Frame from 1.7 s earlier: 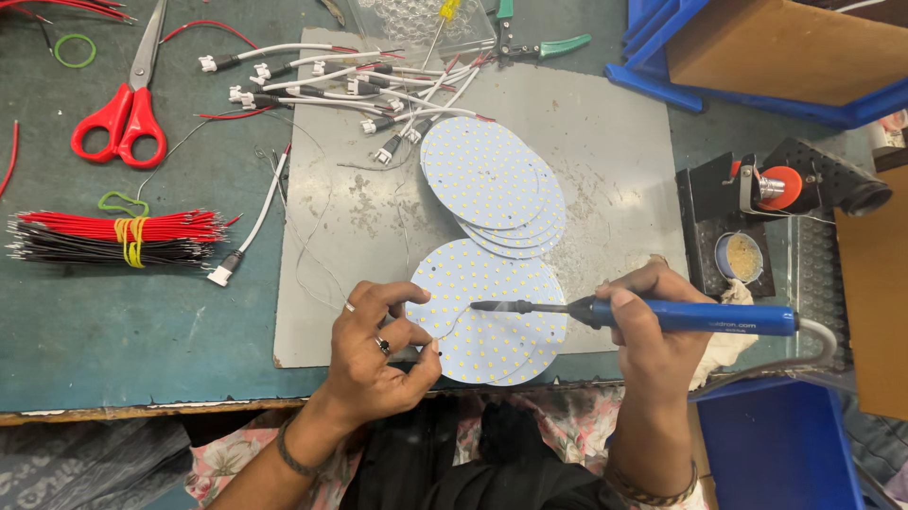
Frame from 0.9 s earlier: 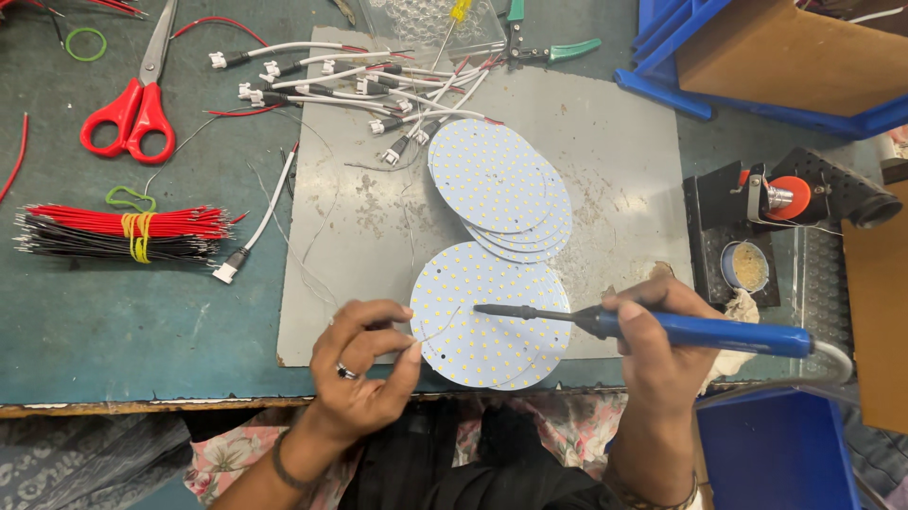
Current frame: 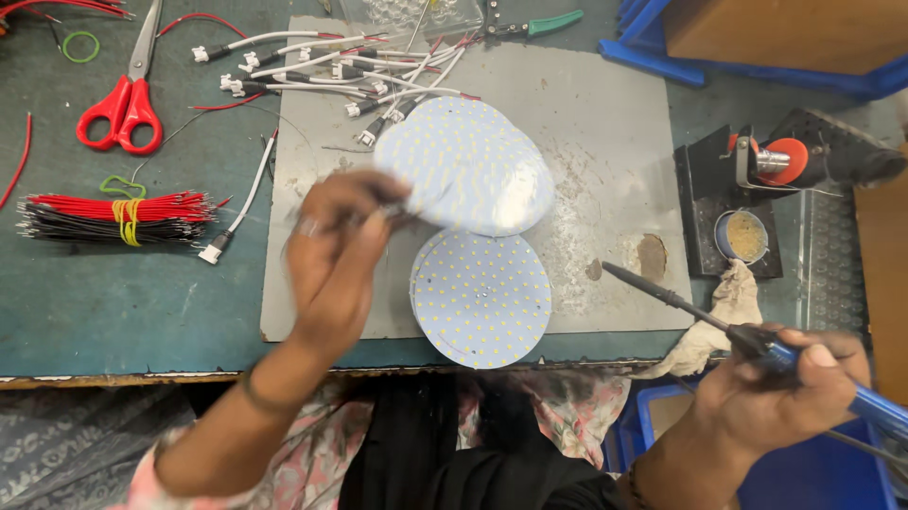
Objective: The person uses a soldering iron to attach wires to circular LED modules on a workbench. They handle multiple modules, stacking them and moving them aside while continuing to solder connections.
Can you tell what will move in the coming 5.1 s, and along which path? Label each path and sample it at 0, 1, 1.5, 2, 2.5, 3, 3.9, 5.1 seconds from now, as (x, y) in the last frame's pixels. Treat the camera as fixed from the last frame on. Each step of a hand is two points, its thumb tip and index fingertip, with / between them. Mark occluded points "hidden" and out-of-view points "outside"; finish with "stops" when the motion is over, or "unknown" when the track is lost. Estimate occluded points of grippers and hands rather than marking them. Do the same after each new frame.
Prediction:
blue soldering iron: (787, 360) (734, 365) (735, 363) (709, 352) (725, 330) (685, 308) (683, 308) (672, 310)
thin solder wire: (305, 177) hidden hidden hidden hidden (328, 304) (320, 300) (317, 297)
left hand: (373, 229)/(375, 220) (470, 220)/(463, 204) unknown
right hand: (831, 361)/(797, 362) (738, 349)/(712, 344) (736, 347)/(710, 340) (708, 336)/(682, 330) (693, 310)/(680, 308) (652, 285)/(641, 291) (643, 287)/(633, 290) (634, 292)/(626, 296)

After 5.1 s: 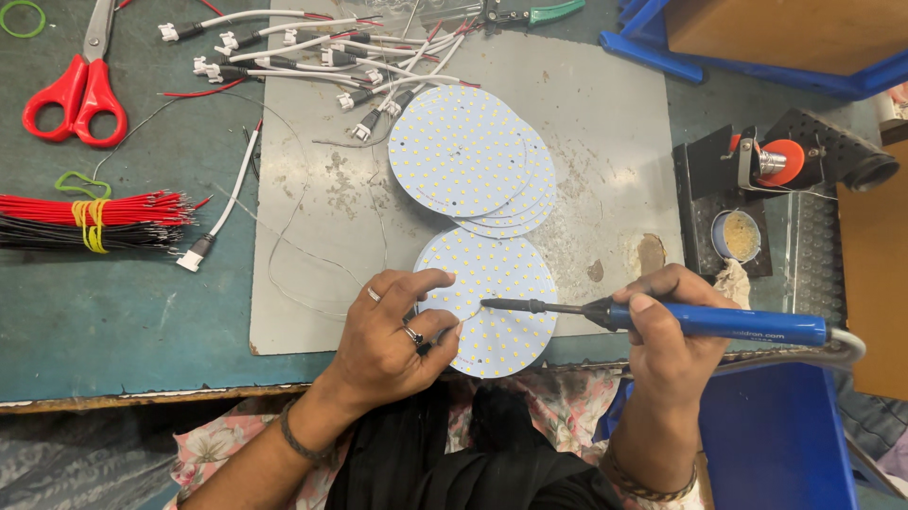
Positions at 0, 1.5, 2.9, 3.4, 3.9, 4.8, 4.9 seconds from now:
blue soldering iron: (681, 319) outside (672, 307) (684, 319) (679, 316) outside outside
thin solder wire: (305, 300) (411, 268) (299, 305) (300, 309) (296, 311) (389, 251) (389, 251)
round white LED module: (485, 302) (460, 115) (449, 143) stops
left hand: (452, 326)/(446, 324) (427, 201)/(425, 197) (455, 321)/(447, 317) (462, 325)/(455, 319) (461, 323)/(455, 318) (348, 261)/(343, 254) (364, 280)/(353, 256)
right hand: (642, 298)/(632, 301) outside (631, 289)/(621, 292) (645, 300)/(633, 306) (638, 298)/(627, 297) outside outside

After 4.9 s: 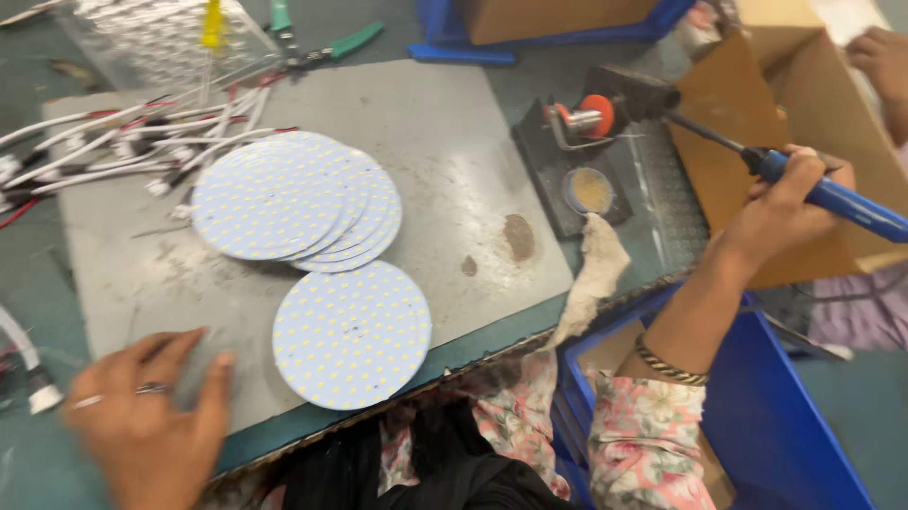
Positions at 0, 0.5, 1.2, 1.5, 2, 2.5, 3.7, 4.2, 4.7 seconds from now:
blue soldering iron: (809, 184) (767, 183) (722, 183) stops
round white LED module: (350, 334) (350, 334) (372, 337) (438, 300) (274, 195) (341, 153) hidden hidden hidden
stack of round LED modules: (298, 201) (298, 201) (298, 201) (298, 201) (280, 205) (356, 166) (461, 163) (468, 177) (472, 184)
left hand: (225, 358)/(201, 340) (291, 349)/(263, 340) (266, 321)/(231, 300) (208, 252)/(175, 225) (255, 216)/(272, 212) (351, 170)/(340, 144) (437, 189)/(431, 158) (450, 201)/(438, 128) (471, 217)/(439, 150)
right hand: (815, 156)/(804, 161) (692, 173)/(681, 169) (384, 423)/(355, 380) (479, 314)/(458, 302) (341, 233)/(342, 186) (399, 181)/(423, 125) (496, 199)/(541, 143) (497, 207)/(546, 142) (506, 210)/(554, 143)

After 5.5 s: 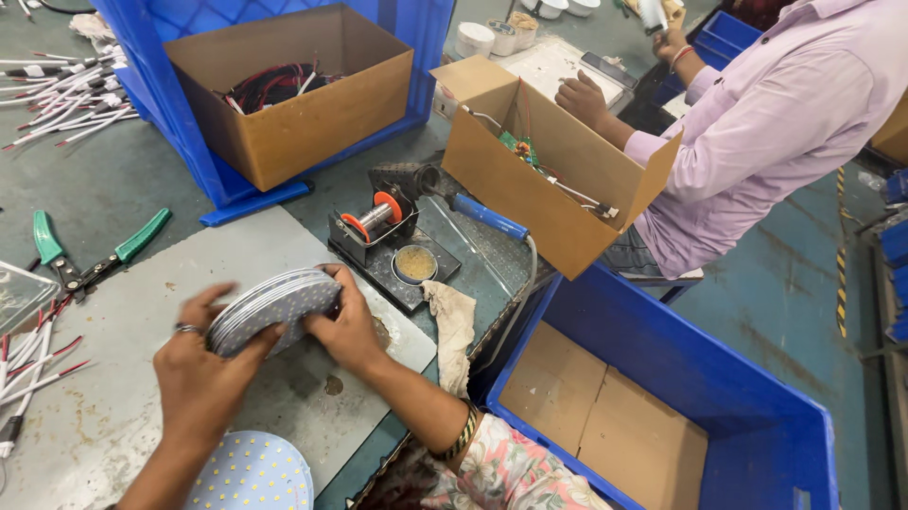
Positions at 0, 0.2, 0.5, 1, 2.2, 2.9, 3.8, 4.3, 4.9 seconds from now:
stack of round LED modules: (272, 312) (270, 315) (271, 314) (278, 327) (282, 342) (277, 362) (190, 336) (89, 365) (105, 376)
left hand: (280, 331)/(228, 289) (277, 338)/(219, 292) (263, 341)/(204, 293) (279, 360)/(265, 326) (264, 373)/(265, 337) (247, 398)/(255, 352) (185, 386)/(161, 352) (92, 390)/(75, 369) (105, 401)/(5, 362)
right hand: (304, 316)/(311, 273) (305, 315)/(316, 270) (308, 315)/(315, 276) (306, 324)/(306, 290) (309, 334)/(309, 308) (295, 330)/(308, 318) (277, 366)/(293, 278) (274, 369)/(268, 309) (306, 351)/(299, 350)

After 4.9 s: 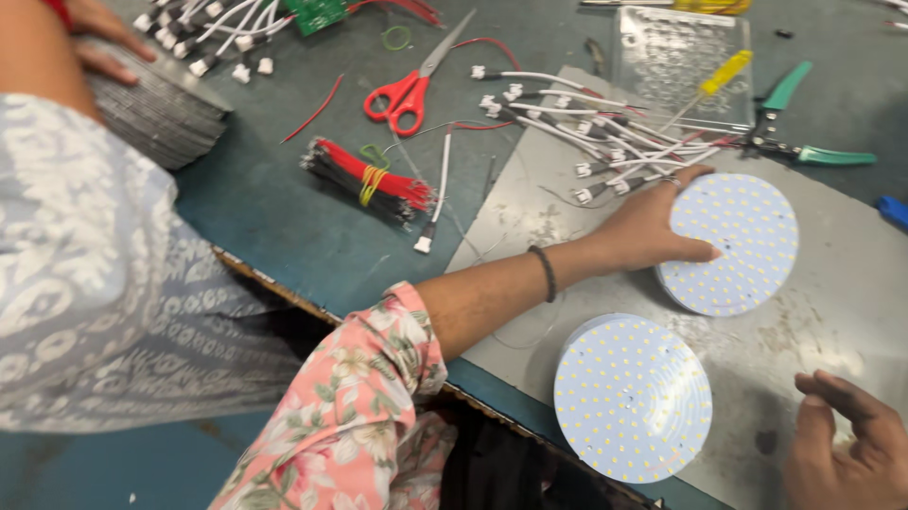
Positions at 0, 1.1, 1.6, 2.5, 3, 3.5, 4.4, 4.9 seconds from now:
stack of round LED modules: (728, 244) (761, 247) (797, 318) (772, 295) (400, 79) (351, 91) (385, 98) (401, 100)
left hand: (710, 259)/(709, 170) (741, 265)/(763, 171) (725, 329)/(792, 265) (743, 303)/(722, 231) (388, 82)/(376, 56) (329, 81)/(327, 70) (366, 90)/(324, 76) (437, 127)/(417, 97)
right hand: (818, 408)/(819, 402) (822, 378)/(874, 349) (784, 350)/(832, 335) (808, 319)/(809, 279) (790, 326)/(790, 285) (754, 330)/(764, 289) (752, 328)/(754, 304) (752, 336)/(749, 303)

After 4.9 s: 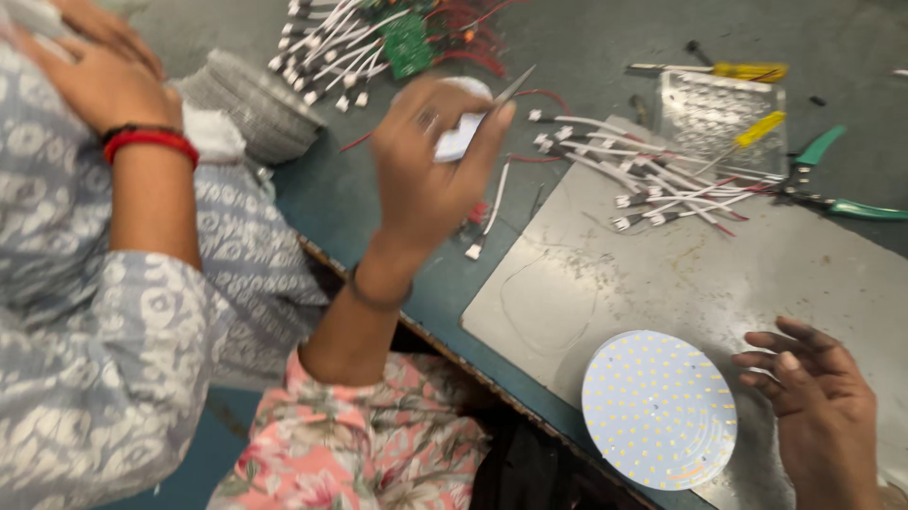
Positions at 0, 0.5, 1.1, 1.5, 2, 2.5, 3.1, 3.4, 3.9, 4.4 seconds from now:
thin solder wire: (546, 262) (546, 262) (546, 262) (546, 262) (546, 262) (596, 267) (683, 280) (587, 319) stops
thick stack of round LED modules: hidden hidden hidden hidden hidden (590, 188) (590, 188) (590, 188) (590, 188) (564, 177)
left hand: (502, 126)/(489, 102) (718, 299)/(719, 270) (663, 362)/(672, 336) (650, 323)/(661, 297) (598, 246)/(599, 227) (632, 344)/(634, 335) (690, 393)/(706, 383) (659, 396)/(682, 379) (501, 246)/(477, 212) (514, 175)/(539, 215)
right hand: (783, 358)/(781, 326) (812, 351)/(810, 321) (832, 352)/(827, 324) (820, 354)/(819, 324) (810, 344)/(811, 318) (815, 342)/(819, 315) (724, 410)/(733, 400) outside (746, 245)/(755, 208) (572, 148)/(617, 136)

